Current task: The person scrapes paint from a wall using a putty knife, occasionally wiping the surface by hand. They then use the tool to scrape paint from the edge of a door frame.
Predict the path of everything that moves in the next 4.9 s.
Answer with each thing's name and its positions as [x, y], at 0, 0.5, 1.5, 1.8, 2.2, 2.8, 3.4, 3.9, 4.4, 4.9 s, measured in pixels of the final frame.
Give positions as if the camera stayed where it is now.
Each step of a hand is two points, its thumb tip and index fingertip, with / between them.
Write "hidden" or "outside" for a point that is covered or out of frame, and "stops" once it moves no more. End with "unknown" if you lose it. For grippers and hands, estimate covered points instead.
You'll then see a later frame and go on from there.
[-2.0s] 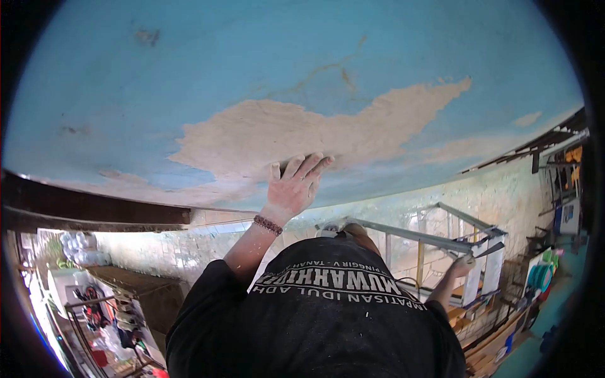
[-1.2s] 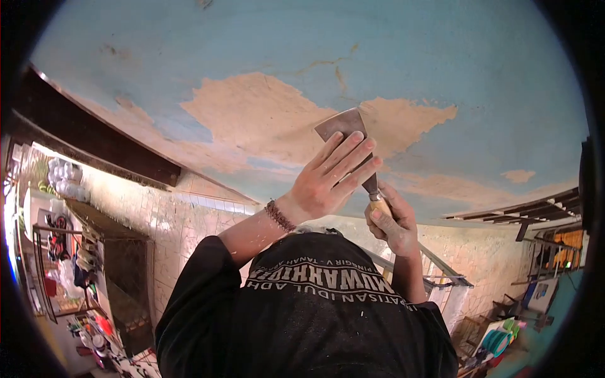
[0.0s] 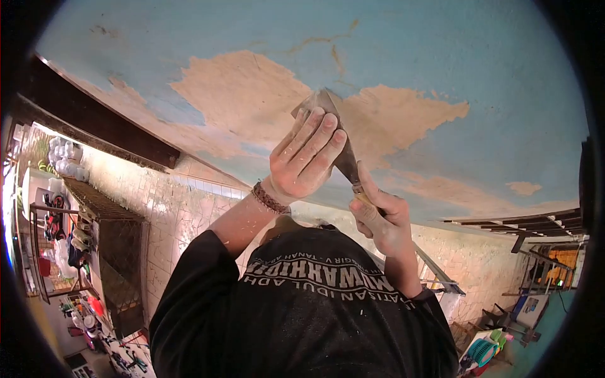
putty knife with wooden handle: [346, 163] [349, 167] [322, 156] [320, 155] [305, 146] [292, 137] [302, 142] [305, 141] [278, 127] [344, 167]
left hand: [328, 143]/[339, 131] [327, 144]/[342, 134] [292, 137]/[316, 121] [295, 134]/[316, 122] [275, 125]/[296, 110] [269, 117]/[283, 104] [280, 128]/[298, 111] [273, 126]/[297, 104] [250, 115]/[266, 86] [316, 155]/[338, 136]
right hand: [356, 207]/[358, 170] [354, 212]/[358, 174] [326, 205]/[332, 165] [323, 203]/[329, 164] [312, 199]/[314, 157] [305, 194]/[309, 153] [316, 192]/[319, 152] [316, 187]/[318, 144] [293, 188]/[294, 142] [365, 211]/[357, 173]

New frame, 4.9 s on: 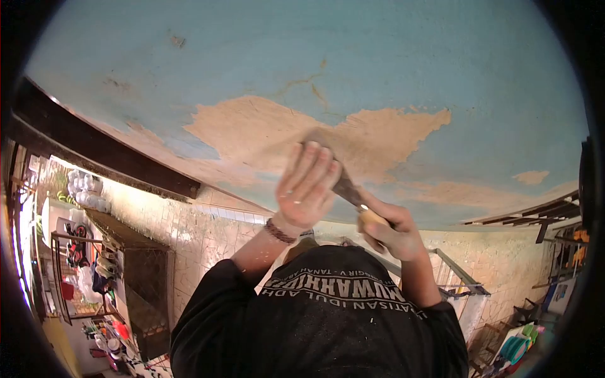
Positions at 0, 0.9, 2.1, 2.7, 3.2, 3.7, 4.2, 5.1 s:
putty knife with wooden handle: [345, 188] [363, 186] [347, 183] [340, 183] [345, 183] [326, 177] [310, 173] [381, 197]
left hand: [320, 179]/[335, 161] [334, 171]/[349, 157] [325, 172]/[342, 157] [316, 168]/[335, 154] [316, 169]/[337, 155] [301, 161]/[318, 147] [284, 161]/[303, 141] [367, 181]/[378, 173]
right hand: [367, 225]/[357, 192] [372, 226]/[369, 193] [363, 228]/[359, 198] [354, 228]/[352, 193] [362, 223]/[354, 194] [341, 222]/[338, 192] [325, 218]/[324, 181] [386, 236]/[389, 208]

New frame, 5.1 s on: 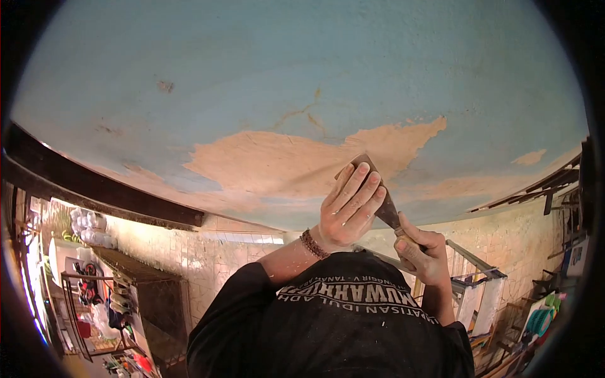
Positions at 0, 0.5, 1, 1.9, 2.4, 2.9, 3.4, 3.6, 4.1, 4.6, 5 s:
putty knife with wooden handle: [387, 210] [366, 195] [379, 198] [369, 203] [348, 200] [349, 200] [347, 199] [322, 193] [338, 198] [328, 198] [342, 203]
left hand: [372, 196]/[381, 188] [350, 183]/[360, 172] [350, 190]/[364, 174] [343, 195]/[361, 179] [322, 189]/[339, 173] [321, 188]/[337, 171] [320, 192]/[334, 172] [303, 186]/[315, 170] [307, 185]/[320, 171] [303, 190]/[319, 174] [312, 190]/[330, 173]
right hand: [397, 246]/[396, 218] [387, 232]/[383, 202] [391, 237]/[387, 207] [386, 244]/[378, 217] [367, 240]/[361, 210] [367, 237]/[363, 205] [365, 238]/[359, 205] [346, 236]/[337, 202] [356, 240]/[353, 206] [349, 244]/[345, 209] [356, 242]/[351, 213]

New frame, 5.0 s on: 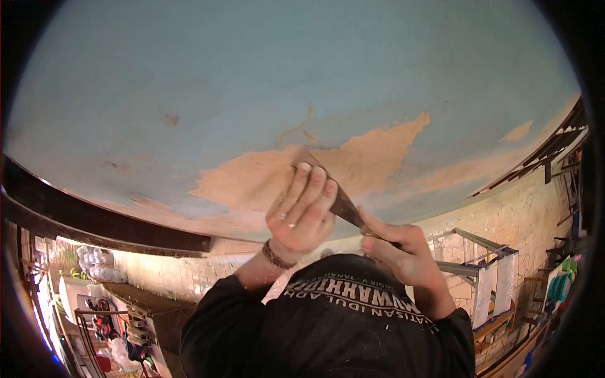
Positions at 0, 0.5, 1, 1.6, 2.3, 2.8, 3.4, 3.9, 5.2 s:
putty knife with wooden handle: [344, 206] [301, 200] [336, 215] [350, 192] [359, 183] [365, 185] [371, 186] [374, 183] [347, 191]
left hand: [316, 199]/[329, 181] [287, 201]/[296, 173] [317, 214]/[329, 197] [351, 240]/[354, 233] [357, 228]/[367, 233] [362, 230]/[372, 235] [369, 227]/[379, 232] [373, 228]/[385, 234] [352, 232]/[363, 240]
right hand: [363, 239]/[354, 214] [326, 238]/[317, 208] [341, 241]/[339, 236] [339, 199]/[334, 201] [342, 168]/[346, 188] [346, 174]/[347, 190] [353, 174]/[354, 190] [361, 171]/[364, 191] [330, 180]/[334, 190]

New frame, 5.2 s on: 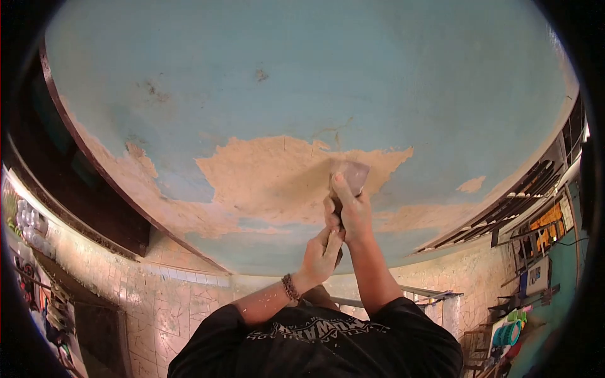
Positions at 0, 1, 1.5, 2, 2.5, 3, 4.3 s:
putty knife with wooden handle: [344, 192] [339, 190] [335, 186] [326, 194] [320, 181] [312, 183] [323, 179]
left hand: [338, 230]/[344, 241] [334, 229]/[341, 241] [332, 226]/[340, 240] [325, 231]/[331, 246] [317, 219]/[326, 236] [307, 225]/[317, 240] [313, 222]/[319, 236]
right hand: [339, 176]/[336, 187] [330, 172]/[329, 188] [327, 168]/[325, 186] [320, 173]/[318, 191] [312, 160]/[312, 180] [301, 166]/[303, 186] [310, 163]/[310, 182]

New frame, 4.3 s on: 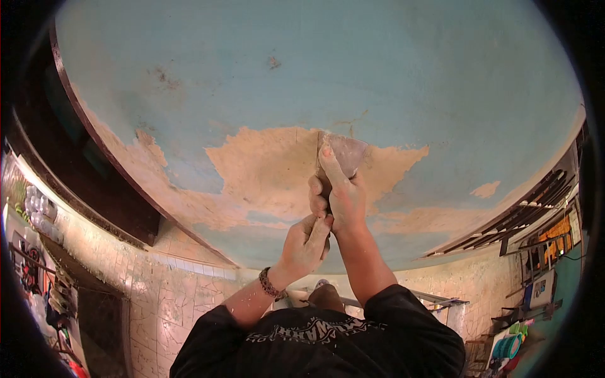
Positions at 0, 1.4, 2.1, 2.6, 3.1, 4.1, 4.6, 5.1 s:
putty knife with wooden handle: [336, 173] [317, 173] [293, 166] [269, 181] [316, 242] [332, 259] [304, 222] [309, 214]
left hand: [324, 217]/[329, 233] [308, 211]/[317, 232] [286, 206]/[297, 228] [269, 218]/[281, 242] [253, 126]/[208, 104] [242, 182]/[208, 166] [286, 215]/[297, 212] [278, 192]/[283, 189]
right hand: [323, 155]/[323, 176] [303, 147]/[304, 170] [278, 143]/[280, 169] [250, 165]/[257, 186] [301, 233]/[307, 244] [326, 242]/[324, 245] [293, 211]/[292, 221] [324, 251]/[323, 230]

